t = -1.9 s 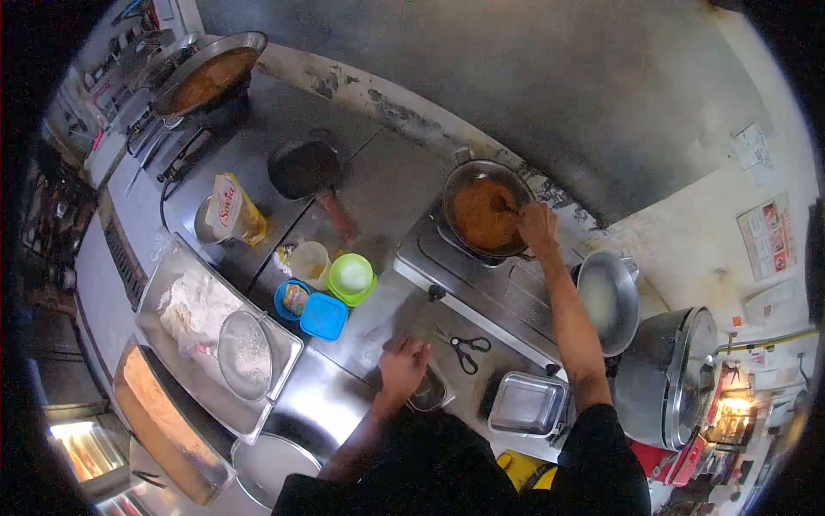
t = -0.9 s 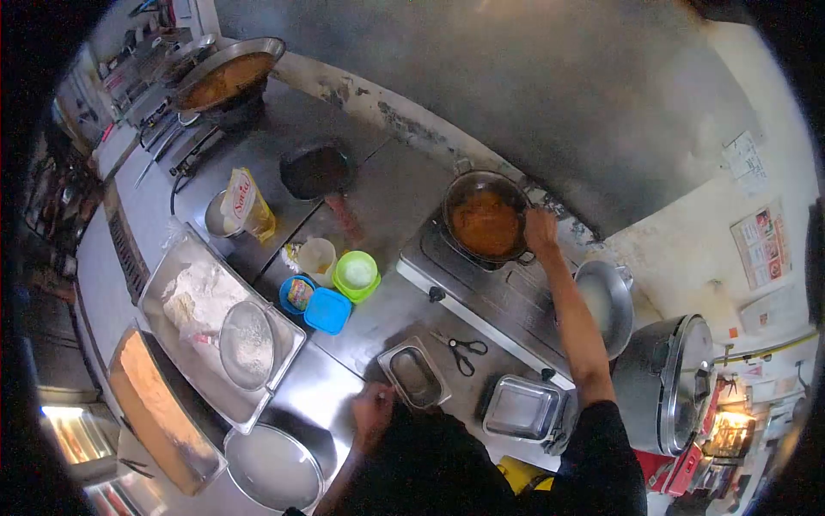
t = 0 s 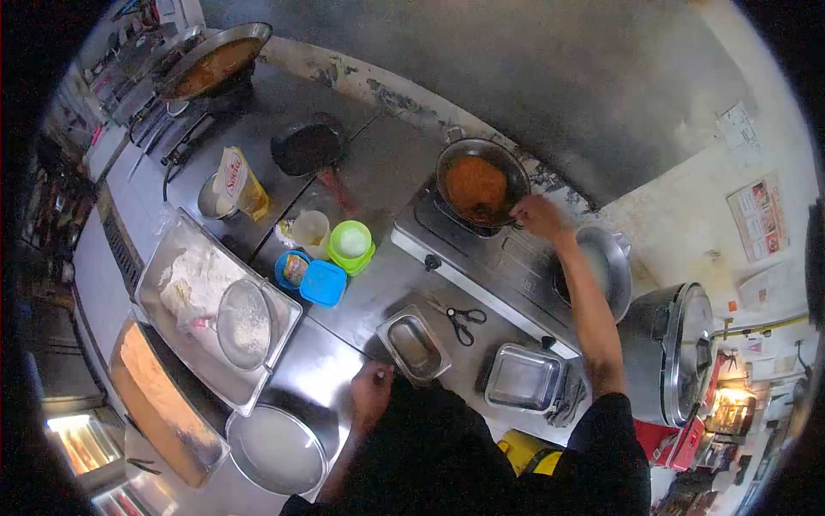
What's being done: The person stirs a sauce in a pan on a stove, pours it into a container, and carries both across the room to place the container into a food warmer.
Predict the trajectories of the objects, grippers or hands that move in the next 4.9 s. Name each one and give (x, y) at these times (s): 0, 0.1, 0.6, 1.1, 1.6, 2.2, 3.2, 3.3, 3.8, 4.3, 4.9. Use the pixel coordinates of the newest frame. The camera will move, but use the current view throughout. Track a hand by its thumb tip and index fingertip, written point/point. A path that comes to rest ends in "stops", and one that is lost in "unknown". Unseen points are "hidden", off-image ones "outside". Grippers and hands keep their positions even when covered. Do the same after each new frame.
small metal ladle: (492, 214) (492, 214) (489, 215) (489, 216) (491, 222) (493, 220) (498, 197) (490, 212) (488, 210) (488, 204) (490, 200)
left hand: (391, 369)/(386, 371) (391, 369)/(386, 371) (390, 374)/(384, 376) (390, 372)/(384, 373) (390, 373)/(383, 373) (395, 367)/(384, 369) (397, 371)/(387, 361) (396, 370)/(385, 355) (397, 372)/(389, 360) (396, 369)/(392, 365) (397, 368)/(387, 353)
right hand: (522, 212)/(517, 210) (520, 212)/(517, 212) (516, 222)/(514, 220) (513, 223)/(509, 221) (513, 230)/(508, 226) (517, 229)/(515, 225) (526, 205)/(522, 203) (521, 209)/(518, 208) (517, 211)/(514, 210) (514, 210)/(510, 206) (512, 206)/(509, 205)

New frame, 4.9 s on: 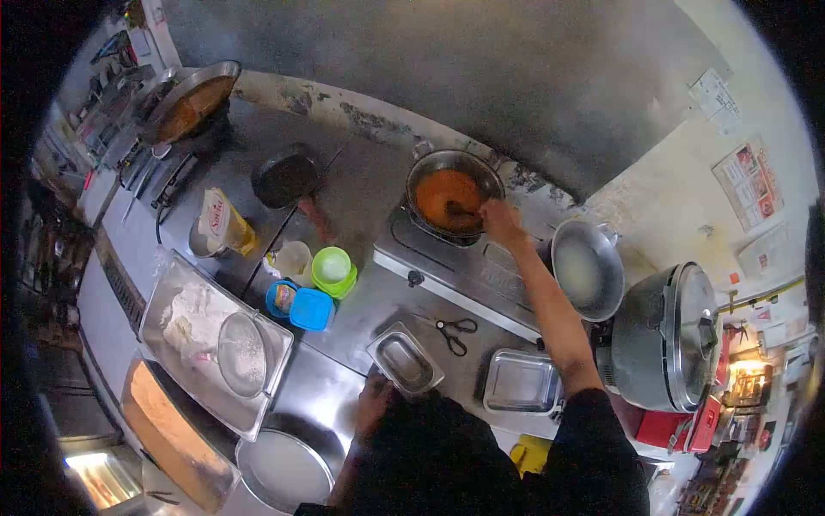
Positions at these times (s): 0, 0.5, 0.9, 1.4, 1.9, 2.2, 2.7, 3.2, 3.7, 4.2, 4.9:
small metal ladle: (463, 210) (468, 191) (486, 209) (447, 204) (481, 200) (477, 223) (457, 182) (484, 217) (449, 191) (484, 216) (459, 188)
right hand: (485, 213)/(483, 212) (482, 194)/(488, 192) (497, 207)/(502, 203) (465, 212)/(464, 214) (496, 203)/(500, 201) (498, 222)/(500, 219) (474, 187)/(476, 189) (509, 215)/(509, 216) (463, 197)/(467, 196) (505, 221)/(504, 221) (474, 200)/(475, 196)

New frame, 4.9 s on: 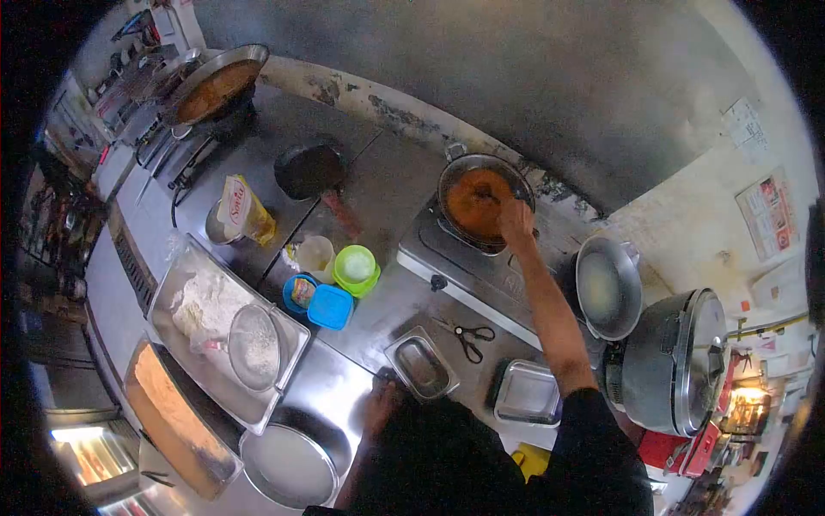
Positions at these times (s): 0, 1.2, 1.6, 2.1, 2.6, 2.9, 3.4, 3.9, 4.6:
small metal ladle: (490, 195) (487, 221) (501, 203) (482, 207) (514, 221) (494, 236) (502, 194) (516, 221) (490, 219)
left hand: (392, 384)/(390, 376) (407, 382)/(405, 371) stops
right hand: (504, 208)/(506, 205) (503, 232)/(503, 230) (517, 218)/(516, 212) (500, 219)/(499, 218) (537, 232)/(536, 230) (513, 245)/(513, 244) (517, 204)/(516, 202) (543, 227)/(543, 227) (514, 231)/(513, 232)

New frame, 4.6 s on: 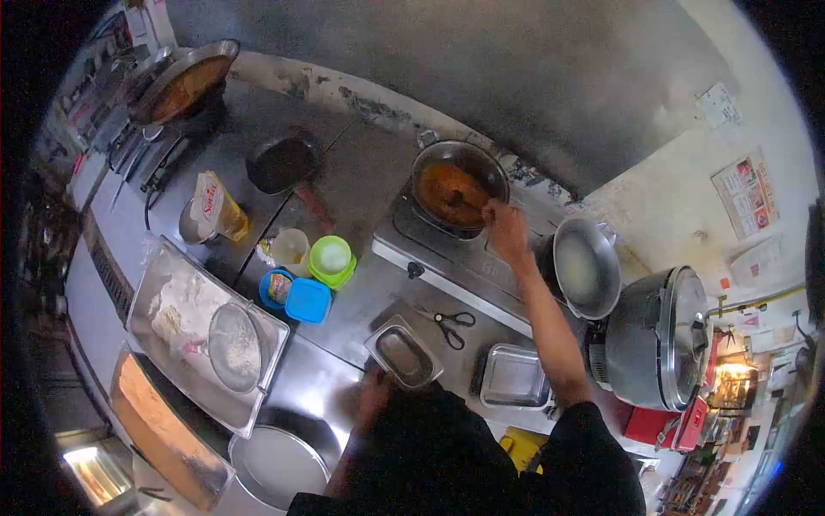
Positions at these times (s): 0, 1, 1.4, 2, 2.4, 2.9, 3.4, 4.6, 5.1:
small metal ladle: (465, 203) (460, 181) (465, 208) (464, 188) (487, 194) (456, 186) (483, 210) (459, 192) (491, 183)
right hand: (490, 214)/(489, 215) (475, 188)/(475, 191) (488, 208)/(488, 208) (482, 198)/(482, 199) (505, 203)/(507, 201) (474, 196)/(477, 198) (502, 214)/(503, 215) (480, 204)/(479, 204) (497, 199)/(498, 180)

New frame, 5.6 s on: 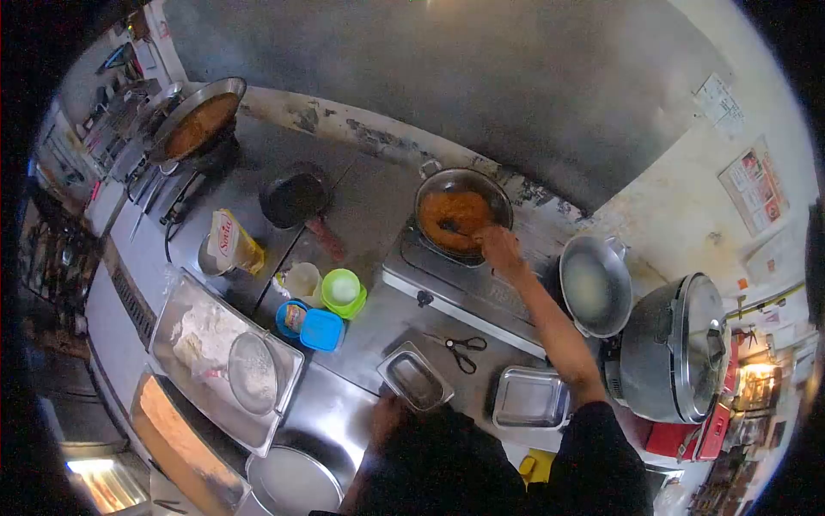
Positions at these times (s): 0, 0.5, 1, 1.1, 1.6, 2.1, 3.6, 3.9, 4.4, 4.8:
small metal ladle: (458, 230) (478, 241) (481, 210) (486, 218) (477, 237) (462, 213) (480, 207) (452, 214) (487, 244) (467, 217)
right hand: (483, 242)/(479, 236) (503, 245)/(499, 242) (498, 221)/(497, 209) (503, 228)/(501, 215) (503, 247)/(502, 242) (474, 221)/(476, 216) (494, 221)/(495, 209) (468, 228)/(469, 219) (508, 240)/(507, 242) (482, 231)/(481, 219)

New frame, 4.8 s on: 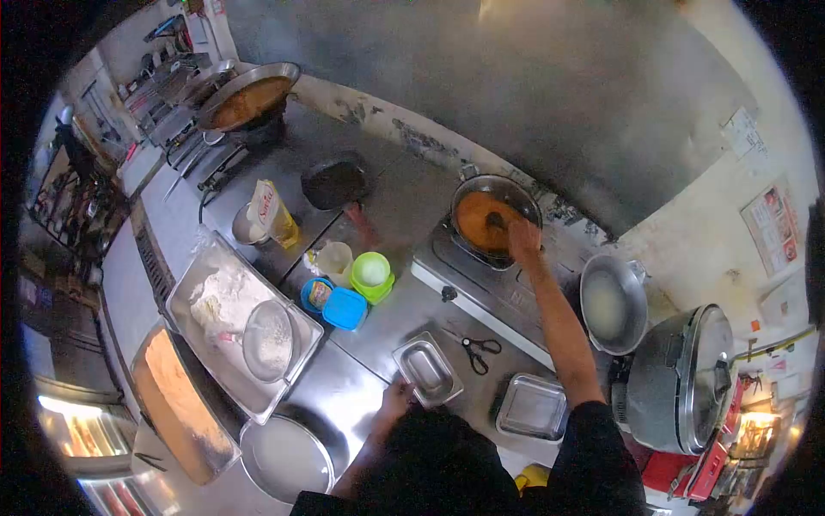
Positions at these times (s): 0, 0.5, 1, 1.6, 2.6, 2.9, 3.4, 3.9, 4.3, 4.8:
small metal ladle: (499, 223) (505, 227) (494, 239) (494, 239) (494, 239) (500, 236) (515, 241) (515, 247) (515, 243) (507, 262)
grey cloth: (576, 435) (576, 435) (576, 435) (615, 453) (401, 182) (437, 162) (460, 175) (446, 185) (445, 189) (427, 208)
left hand: (412, 385)/(410, 379) (414, 378)/(411, 376) (404, 415)/(408, 417) (579, 476)/(578, 461) (397, 163)/(395, 168) (443, 151)/(437, 158) (468, 155)/(467, 164) (468, 177)/(463, 165) (467, 178)/(459, 175) (440, 185)/(433, 183)
right hand: (512, 236)/(512, 224) (518, 242)/(521, 238) (530, 375)/(540, 360) (597, 464)/(609, 454) (512, 280)/(513, 265) (521, 258)/(521, 246) (532, 250)/(534, 243) (534, 264)/(535, 254) (542, 268)/(540, 247) (536, 288)/(534, 273)

